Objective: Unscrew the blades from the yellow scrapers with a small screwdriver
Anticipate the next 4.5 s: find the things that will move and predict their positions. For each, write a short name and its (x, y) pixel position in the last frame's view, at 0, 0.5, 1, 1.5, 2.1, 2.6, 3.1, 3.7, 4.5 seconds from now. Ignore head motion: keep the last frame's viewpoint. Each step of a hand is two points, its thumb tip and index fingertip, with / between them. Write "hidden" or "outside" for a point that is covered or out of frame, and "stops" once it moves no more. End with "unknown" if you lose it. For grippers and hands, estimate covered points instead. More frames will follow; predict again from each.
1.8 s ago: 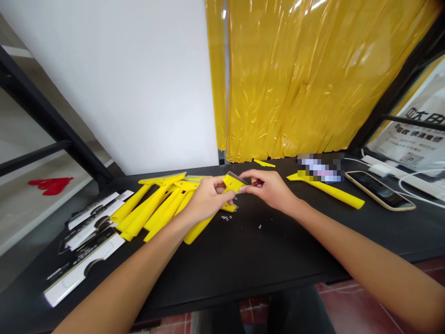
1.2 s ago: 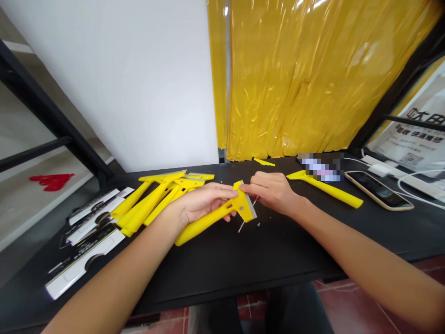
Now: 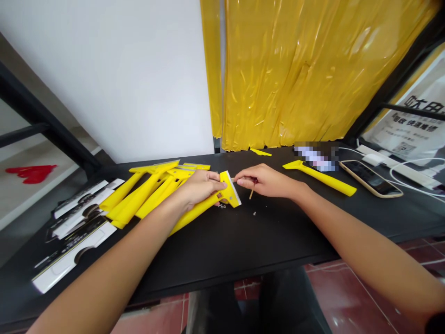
yellow scraper: (202, 206) (199, 205) (198, 206) (200, 204) (205, 207) (233, 239) (243, 251) (248, 261) (203, 211)
small red-handled screwdriver: (254, 186) (236, 211) (228, 209) (244, 190) (246, 188) (265, 198) (274, 209) (270, 202) (246, 161)
left hand: (231, 186)/(227, 187) (228, 180)/(216, 182) (228, 182)/(213, 182) (223, 183)/(218, 186) (232, 183)/(226, 187) (255, 200)/(257, 203) (265, 208)/(266, 212) (272, 218)/(274, 221) (236, 175)/(231, 181)
right hand: (240, 184)/(235, 187) (226, 210)/(224, 208) (226, 208)/(225, 207) (231, 187)/(229, 186) (235, 179)/(231, 178) (256, 195)/(257, 200) (263, 205)/(270, 209) (263, 212)/(260, 206) (235, 162)/(238, 170)

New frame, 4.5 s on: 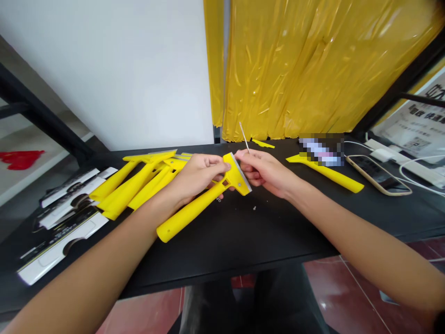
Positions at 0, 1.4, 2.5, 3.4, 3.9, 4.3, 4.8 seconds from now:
yellow scraper: (200, 204) (217, 185) (178, 190) (213, 199) (207, 203) (206, 205) (217, 217)
small red-handled screwdriver: (248, 151) (246, 160) (238, 179) (254, 147) (251, 152) (246, 160) (245, 170)
left hand: (237, 167)/(231, 173) (224, 180)/(228, 163) (206, 162)/(206, 169) (238, 169)/(238, 174) (232, 170)/(233, 178) (229, 172)/(237, 175) (235, 180)/(241, 185)
right hand: (236, 152)/(239, 161) (233, 165)/(248, 172) (232, 184)/(229, 187) (243, 155)/(243, 159) (240, 161)/(237, 157) (235, 167)/(235, 167) (237, 177)/(238, 179)

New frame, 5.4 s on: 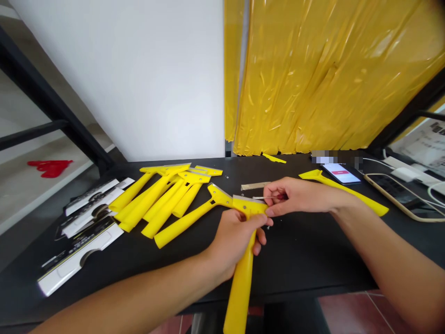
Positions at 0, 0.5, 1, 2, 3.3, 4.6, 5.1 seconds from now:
yellow scraper: (243, 263) (238, 251) (234, 243) (225, 227) (201, 201) (209, 182) (209, 182)
small red-handled screwdriver: (271, 198) (268, 185) (298, 150) (274, 178) (256, 175) (251, 171) (257, 171)
left hand: (266, 218)/(272, 226) (261, 207)/(265, 214) (252, 197)/(256, 204) (246, 190)/(248, 194) (227, 174)/(222, 189) (224, 165)/(224, 173) (225, 167)/(224, 175)
right hand: (267, 217)/(274, 210) (266, 180)/(263, 192) (311, 138)/(301, 151) (271, 176)/(272, 178) (257, 179)/(258, 180) (258, 181)/(250, 174) (263, 176)/(258, 177)

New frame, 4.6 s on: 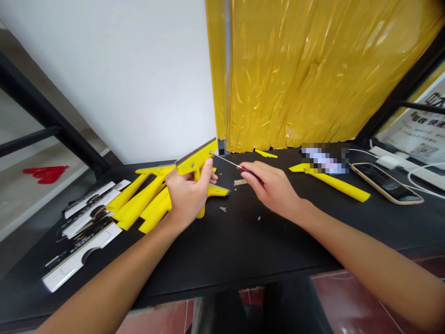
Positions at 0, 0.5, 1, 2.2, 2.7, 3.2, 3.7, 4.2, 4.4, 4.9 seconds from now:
yellow scraper: (199, 178) (198, 179) (198, 189) (196, 199) (194, 199) (197, 203) (197, 204) (197, 209) stops
small red-handled screwdriver: (238, 166) (244, 166) (247, 167) (246, 171) (247, 173) (249, 174) (246, 176) (245, 178) stops
left hand: (212, 161)/(213, 170) (213, 164)/(213, 171) (217, 168)/(214, 179) (220, 173)/(213, 185) (220, 173)/(213, 185) (221, 177)/(209, 185) (222, 177)/(212, 186) (220, 181)/(212, 188) stops
right hand: (245, 175)/(239, 170) (249, 171)/(246, 171) (248, 170)/(252, 168) (246, 174)/(249, 173) (245, 177)/(247, 176) (246, 176)/(249, 178) (244, 179)/(248, 179) (246, 178)/(251, 187) (244, 174)/(254, 191) (244, 182)/(246, 189)

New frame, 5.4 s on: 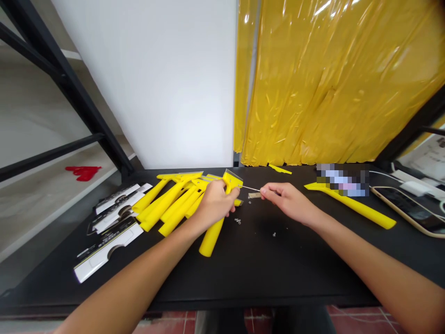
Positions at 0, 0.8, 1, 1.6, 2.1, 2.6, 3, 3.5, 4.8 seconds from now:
yellow scraper: (218, 215) (188, 199) (187, 202) (188, 198) stops
small red-handled screwdriver: (263, 191) (343, 191) (340, 197) (311, 196) (267, 179) (271, 189) (272, 187) (266, 198) (269, 186)
yellow scraper: (350, 203) (345, 198) (342, 205) (316, 212) (225, 196) (221, 211) (227, 220) (227, 221) (222, 218)
metal scraper blade: (257, 195) (257, 195) (257, 195) (257, 195) (261, 195) (263, 196) (263, 195) (257, 203) (244, 190)
left hand: (239, 190)/(233, 196) (213, 187)/(200, 176) (209, 190)/(196, 174) (215, 168)/(205, 163) (227, 173)/(231, 177) (242, 188)/(231, 203) (256, 205)/(248, 208) (258, 207)/(253, 209) (247, 193)/(243, 202)
right hand: (260, 190)/(266, 202) (331, 195)/(342, 195) (331, 203)/(337, 202) (300, 199)/(316, 203) (253, 183)/(253, 198) (269, 199)/(271, 199) (261, 195)/(267, 201) (253, 203)/(262, 209) (262, 184)/(259, 193)

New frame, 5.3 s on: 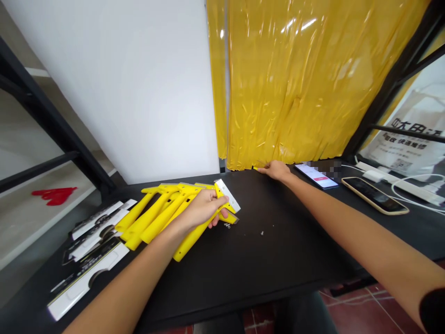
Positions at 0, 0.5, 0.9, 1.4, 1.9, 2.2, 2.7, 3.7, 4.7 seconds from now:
small red-handled screwdriver: (268, 168) (264, 174) (249, 189) (250, 188) (250, 190) (246, 195) (266, 207) (246, 224) (246, 197)
yellow scraper: (200, 226) (201, 227) (204, 230) (206, 229) (208, 230) (208, 229) (204, 227) stops
metal scraper blade: (228, 195) (230, 197) (233, 199) (234, 199) (235, 201) (240, 202) (230, 191) (225, 190) (227, 192)
yellow blade clamp plate: (262, 171) (263, 182) (243, 198) (241, 198) (240, 200) (239, 203) (228, 195) (222, 194) (225, 196)
left hand: (232, 198)/(227, 209) (233, 200)/(228, 210) (238, 204)/(236, 211) (235, 205)/(235, 211) (235, 197)/(236, 209) (246, 213)/(238, 214) (235, 199)/(228, 211) (231, 197)/(225, 206) (230, 202)/(229, 210)
right hand: (259, 170)/(265, 172) (256, 184)/(265, 183) (240, 199)/(247, 198) (237, 201)/(244, 200) (236, 201)/(243, 201) (234, 205)/(245, 205) (261, 224)/(258, 222) (238, 235)/(231, 232) (237, 208)/(238, 210)

